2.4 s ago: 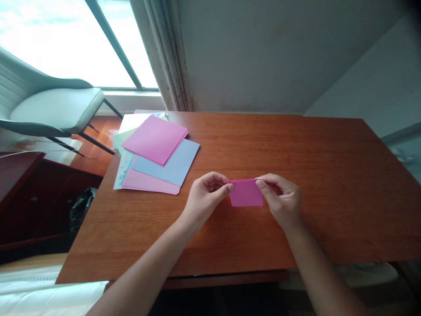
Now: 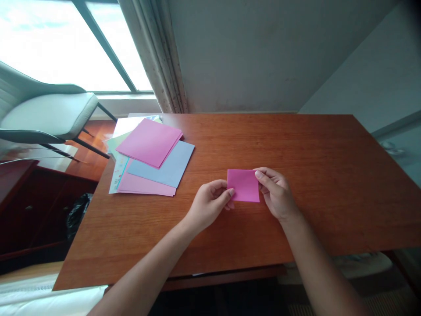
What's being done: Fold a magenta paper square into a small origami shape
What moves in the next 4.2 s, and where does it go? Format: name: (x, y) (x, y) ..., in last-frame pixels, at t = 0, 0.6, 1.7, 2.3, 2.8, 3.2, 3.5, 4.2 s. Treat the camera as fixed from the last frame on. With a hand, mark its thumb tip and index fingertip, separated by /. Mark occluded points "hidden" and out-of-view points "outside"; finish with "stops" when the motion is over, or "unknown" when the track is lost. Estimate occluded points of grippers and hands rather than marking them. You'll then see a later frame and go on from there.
magenta paper square: (243, 185) (239, 190) (233, 201) (234, 200) (231, 203) stops
left hand: (239, 190)/(238, 192) (230, 187)/(229, 172) (222, 197)/(228, 193) (215, 203)/(224, 191) stops
right hand: (255, 173)/(252, 178) (249, 178)/(251, 189) (244, 178)/(246, 188) (246, 194)/(249, 196) (247, 209)/(236, 204) (244, 215)/(235, 213) (244, 215)/(234, 214) (244, 217)/(234, 217)

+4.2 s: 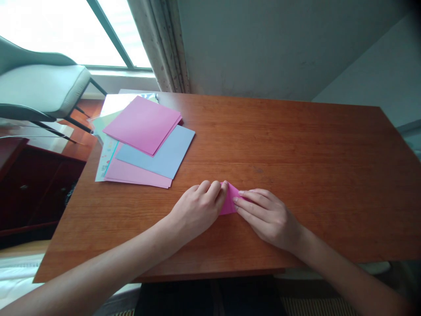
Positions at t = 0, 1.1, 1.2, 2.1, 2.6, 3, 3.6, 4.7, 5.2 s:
magenta paper square: (230, 199) (234, 197) (235, 197) (234, 198) (237, 197) (233, 197) (228, 200) (235, 189) (237, 197)
left hand: (216, 198)/(225, 185) (224, 235)/(236, 206) (224, 238)/(237, 206) (226, 236)/(236, 208) (226, 235)/(236, 207) (227, 216)/(230, 208) (216, 197)/(220, 195) (227, 192)/(234, 182) (218, 202)/(229, 186)
right hand: (245, 214)/(234, 214) (241, 185)/(242, 188) (234, 182)/(240, 184) (242, 189)/(250, 191) (269, 205)/(282, 209) (245, 198)/(241, 198) (239, 200)/(242, 202) (250, 197)/(253, 177) (254, 192)/(253, 196)

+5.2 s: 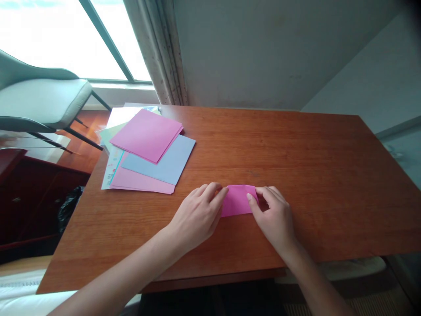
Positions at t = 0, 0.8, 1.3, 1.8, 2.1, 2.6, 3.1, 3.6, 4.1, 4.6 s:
left hand: (220, 205)/(229, 191) (217, 205)/(227, 191) (218, 206)/(227, 191) (217, 206)/(227, 190) (221, 211)/(228, 203) (221, 216)/(232, 208) (221, 217)/(233, 208) stops
right hand: (253, 195)/(252, 199) (251, 201)/(243, 191) (250, 215)/(239, 208) (247, 218)/(237, 215) (247, 218)/(236, 214) (246, 218)/(235, 215) (246, 218)/(235, 214) (244, 216)/(237, 212) (233, 186)/(234, 191) (231, 186)/(237, 188)

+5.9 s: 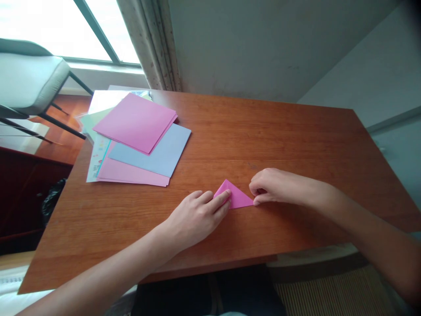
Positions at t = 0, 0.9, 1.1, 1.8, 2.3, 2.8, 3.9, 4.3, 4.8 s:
magenta paper square: (234, 197) (233, 190) (234, 189) (227, 175) (221, 166) stops
left hand: (216, 210)/(228, 202) (224, 200)/(231, 187) (227, 201)/(236, 186) (227, 179)/(230, 170) (224, 171)/(228, 164) stops
right hand: (255, 202)/(265, 203) (248, 198)/(244, 195) (248, 195)/(244, 193) (265, 166)/(260, 166) (226, 166)/(223, 162) (225, 173)/(225, 166) (222, 178)/(227, 165) stops

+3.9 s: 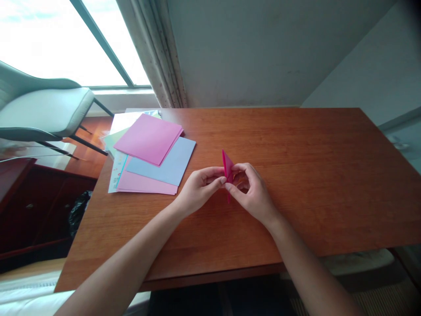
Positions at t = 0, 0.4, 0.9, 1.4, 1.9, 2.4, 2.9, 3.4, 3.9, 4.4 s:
left hand: (229, 180)/(232, 173) (229, 180)/(232, 174) (229, 181)/(233, 173) (229, 182)/(233, 173) (225, 172)/(231, 171) (225, 174)/(230, 171) (218, 176)/(222, 175) (217, 177)/(223, 177) (221, 181)/(227, 179) (227, 185)/(232, 178)
right hand: (226, 184)/(230, 172) (227, 184)/(230, 173) (226, 185)/(229, 173) (229, 183)/(229, 175) (229, 183)/(228, 175) (230, 182)/(227, 174) (232, 181)/(228, 176) (228, 184)/(229, 177) (237, 181)/(232, 168) (234, 182)/(227, 172)

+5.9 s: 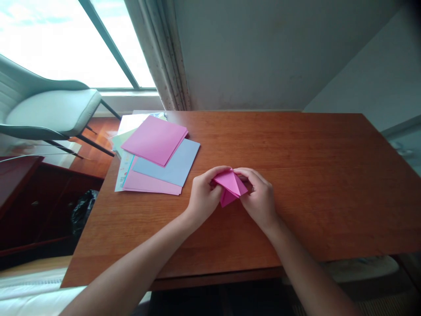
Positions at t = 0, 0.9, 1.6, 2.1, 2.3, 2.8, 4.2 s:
left hand: (222, 185)/(231, 170) (227, 177)/(229, 172) (226, 180)/(231, 171) (229, 180)/(226, 166) (230, 179)/(229, 169) (235, 184)/(230, 171) (232, 186)/(227, 176)
right hand: (238, 182)/(232, 174) (240, 181)/(233, 173) (236, 188)/(227, 169) (233, 189)/(229, 165) (233, 190)/(228, 167) (236, 185)/(230, 166) (246, 189)/(245, 179)

